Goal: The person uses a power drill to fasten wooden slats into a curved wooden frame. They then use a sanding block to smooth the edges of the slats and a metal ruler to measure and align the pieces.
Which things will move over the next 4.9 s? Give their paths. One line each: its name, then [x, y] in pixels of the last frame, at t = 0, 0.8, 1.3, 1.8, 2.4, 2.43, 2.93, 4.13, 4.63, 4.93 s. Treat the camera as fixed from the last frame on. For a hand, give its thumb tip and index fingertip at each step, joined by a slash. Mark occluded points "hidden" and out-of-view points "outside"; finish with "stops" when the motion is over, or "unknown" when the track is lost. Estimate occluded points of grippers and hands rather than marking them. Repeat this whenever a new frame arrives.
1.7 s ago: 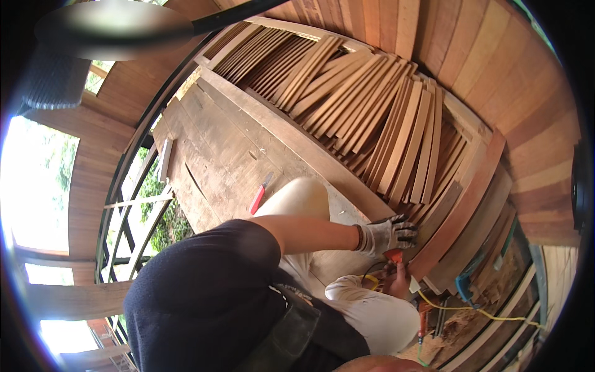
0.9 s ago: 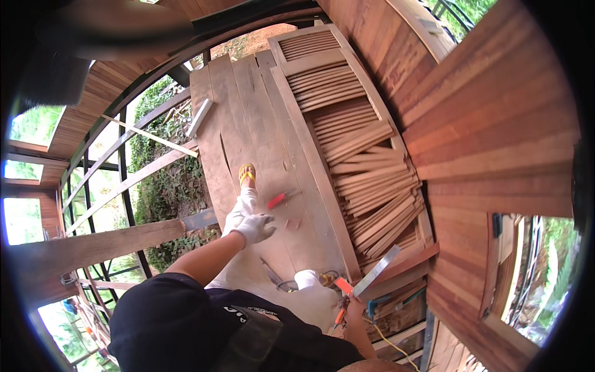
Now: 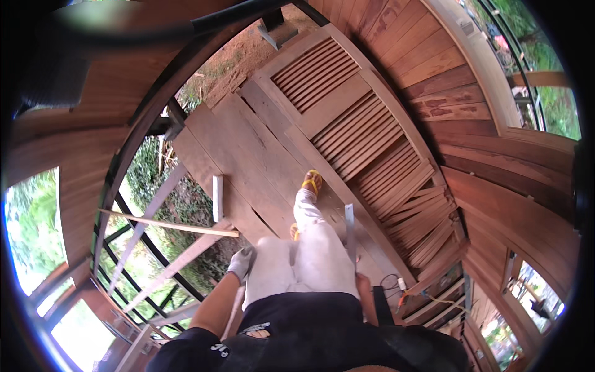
metal try square with orange handle: [351, 240] [304, 166] [272, 175] [288, 223] [333, 293] [339, 295] [413, 289] [383, 300] [377, 288] [378, 291]
reddish wooden plank: [439, 272] [439, 272] [439, 272] [439, 272] [439, 272] [439, 272] [439, 272] [406, 307] [396, 300] [401, 301]
left hand: [255, 250]/[252, 249] [264, 168]/[266, 171] [252, 187]/[251, 188] [272, 242]/[273, 242] [343, 288]/[341, 288] [348, 290]/[347, 289] [399, 266]/[401, 256] [400, 252]/[403, 248] [400, 247]/[404, 244] [400, 243]/[404, 240]
right hand: [353, 273]/[352, 274] [288, 191]/[281, 191] [246, 198]/[240, 198] [254, 249]/[255, 246] [320, 295]/[322, 289] [328, 297]/[330, 290] [403, 292]/[406, 294] [377, 295]/[375, 301] [376, 288]/[373, 292] [377, 293]/[374, 293]

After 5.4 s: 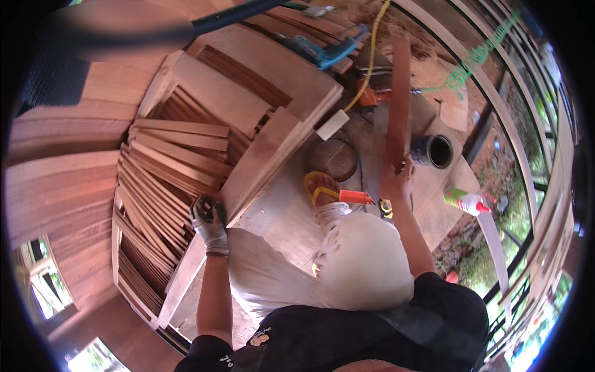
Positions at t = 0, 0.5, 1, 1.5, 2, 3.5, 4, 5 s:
metal try square with orange handle: [372, 177] [336, 153] [295, 128] [285, 120] [279, 118] [283, 117] [280, 111] [267, 100]
reddish wooden plank: [400, 104] [403, 108] [401, 112] [401, 112] [401, 112] [401, 112] [403, 109] [211, 88]
left hand: [212, 205]/[203, 196] [232, 199]/[220, 187] [275, 133]/[277, 126] [274, 136]/[245, 112] [295, 167]/[276, 128] [299, 165]/[282, 124] [298, 165]/[282, 123] [293, 165]/[258, 139]
right hand: [391, 165]/[405, 159] [379, 169]/[387, 152] [324, 155]/[321, 123] [302, 139]/[300, 141] [298, 134]/[297, 137] [316, 139]/[322, 132] [378, 179]/[404, 161] [271, 149]/[261, 115]

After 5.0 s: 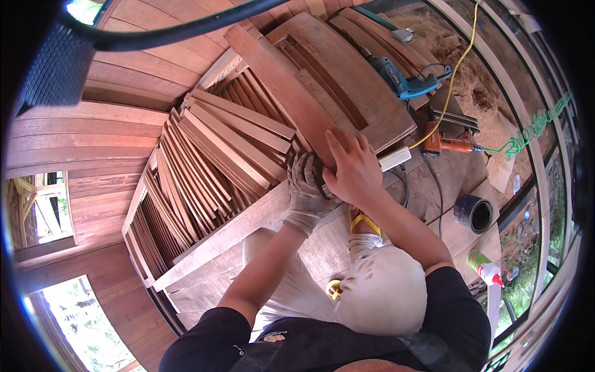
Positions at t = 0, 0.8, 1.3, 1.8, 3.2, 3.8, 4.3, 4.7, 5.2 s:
metal try square with orange handle: [333, 112] [327, 109] [341, 174] [338, 134] [406, 144] [406, 141] [404, 137] [408, 135] [402, 129]
reddish wooden plank: [290, 91] [291, 90] [320, 84] [326, 82] [311, 109] [323, 105] stops
left hand: [344, 189]/[320, 154] [344, 189]/[317, 151] [343, 194]/[320, 151] [347, 191]/[330, 154] [312, 111]/[310, 123] [355, 185]/[344, 130] [355, 183]/[351, 133] [356, 182]/[350, 132] [315, 132]/[336, 96]
right hand: [331, 169]/[331, 133] [326, 163]/[325, 131] [365, 176]/[366, 147] [369, 166]/[370, 137] [409, 186]/[404, 178] [409, 185]/[404, 179] [410, 184]/[405, 178] [412, 184]/[407, 176] [410, 173]/[404, 167]

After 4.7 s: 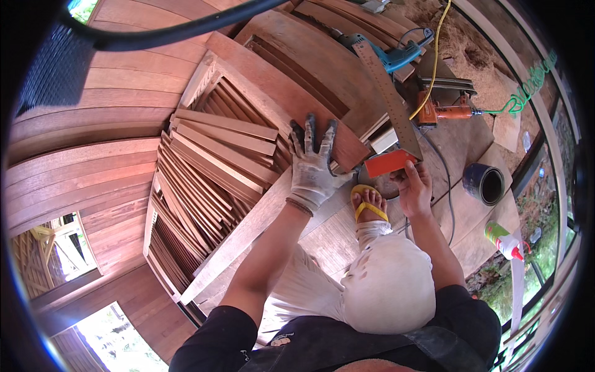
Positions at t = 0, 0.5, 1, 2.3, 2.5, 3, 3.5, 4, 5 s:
metal try square with orange handle: [397, 112] [390, 106] [376, 112] [400, 117] [386, 132] [303, 150] [307, 145] [317, 150] [307, 142]
reddish wooden plank: [292, 95] [292, 98] [290, 101] [298, 103] [297, 107] [297, 107] [297, 107] [297, 107] [304, 107]
left hand: [350, 171]/[332, 121] [298, 128]/[311, 86] [288, 121]/[310, 97] [288, 126]/[306, 92] [297, 147]/[301, 115] [329, 206]/[311, 169] [326, 202]/[312, 164] [326, 210]/[299, 170] [324, 201]/[313, 166]
right hand: [409, 163]/[403, 155] [407, 151]/[399, 146] [391, 156]/[381, 150] [409, 172]/[404, 161] [402, 191]/[399, 173] [332, 186]/[327, 179] [335, 182]/[331, 172] [342, 186]/[338, 172] [368, 158]/[361, 150]

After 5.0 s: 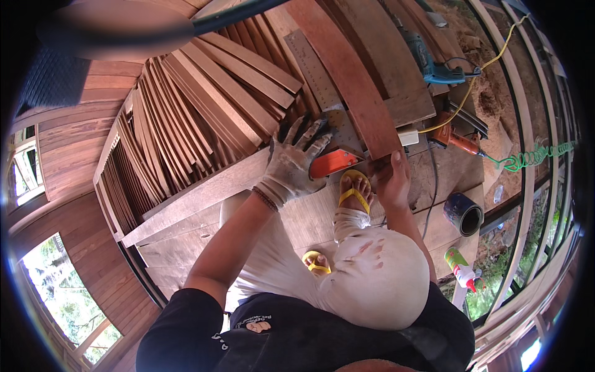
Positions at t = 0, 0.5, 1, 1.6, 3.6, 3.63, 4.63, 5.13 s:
metal try square with orange handle: [331, 110] [326, 103] [324, 113] [211, 125] [195, 115] stops
reddish wooden plank: [351, 74] [337, 50] [359, 48] [382, 44] [357, 20] stops
wide pale wooden rail board: [303, 63] [303, 63] [303, 63] [303, 63] [301, 19] [301, 19] [307, 27] [310, 23]
long slotted wooden stile: [201, 17] [201, 17] [201, 17] [201, 17] [198, 42] [198, 43] [197, 32] [197, 32]
left hand: [322, 176]/[324, 135] [322, 179]/[322, 134] [305, 183]/[308, 153] [216, 164]/[201, 144] [243, 16]/outside [244, 16]/outside [277, 22]/[267, 23] [291, 21]/[281, 20]
right hand: [385, 151]/[379, 139] [386, 144]/[379, 145] [420, 149]/[415, 142] [431, 137]/[425, 134] [320, 91]/[338, 43] [321, 92]/[339, 44] [326, 87]/[343, 40] [324, 84]/[342, 38]

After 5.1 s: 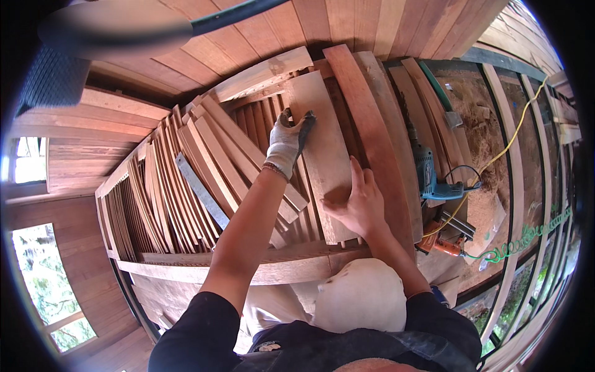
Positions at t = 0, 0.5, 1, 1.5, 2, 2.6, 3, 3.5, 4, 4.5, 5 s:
wide pale wooden rail board: [327, 153] [323, 155] [319, 155] [318, 155] [318, 154] [318, 155] [317, 154] [332, 169] [336, 172] [343, 181] [343, 186]
long slotted wooden stile: [256, 271] [256, 271] [256, 271] [256, 271] [256, 271] [256, 271] [256, 271] [256, 271] [246, 269] [280, 269] [281, 269]
left hand: [310, 117]/[301, 110] [306, 116]/[300, 106] [303, 117]/[294, 107] [301, 117]/[295, 106] [302, 116]/[294, 108] [296, 117]/[286, 107] [294, 119]/[287, 107] [303, 134]/[280, 119] [339, 187]/[296, 155] [327, 181]/[322, 167] [327, 182]/[325, 177]
right hand: [328, 203]/[355, 157] [326, 204]/[355, 158] [325, 202]/[354, 158] [324, 203]/[353, 158] [324, 203]/[352, 158] [323, 203]/[351, 157] [323, 202]/[352, 157] [385, 234]/[392, 213] [369, 264]/[378, 249] [372, 265]/[377, 252] [374, 265]/[377, 251]

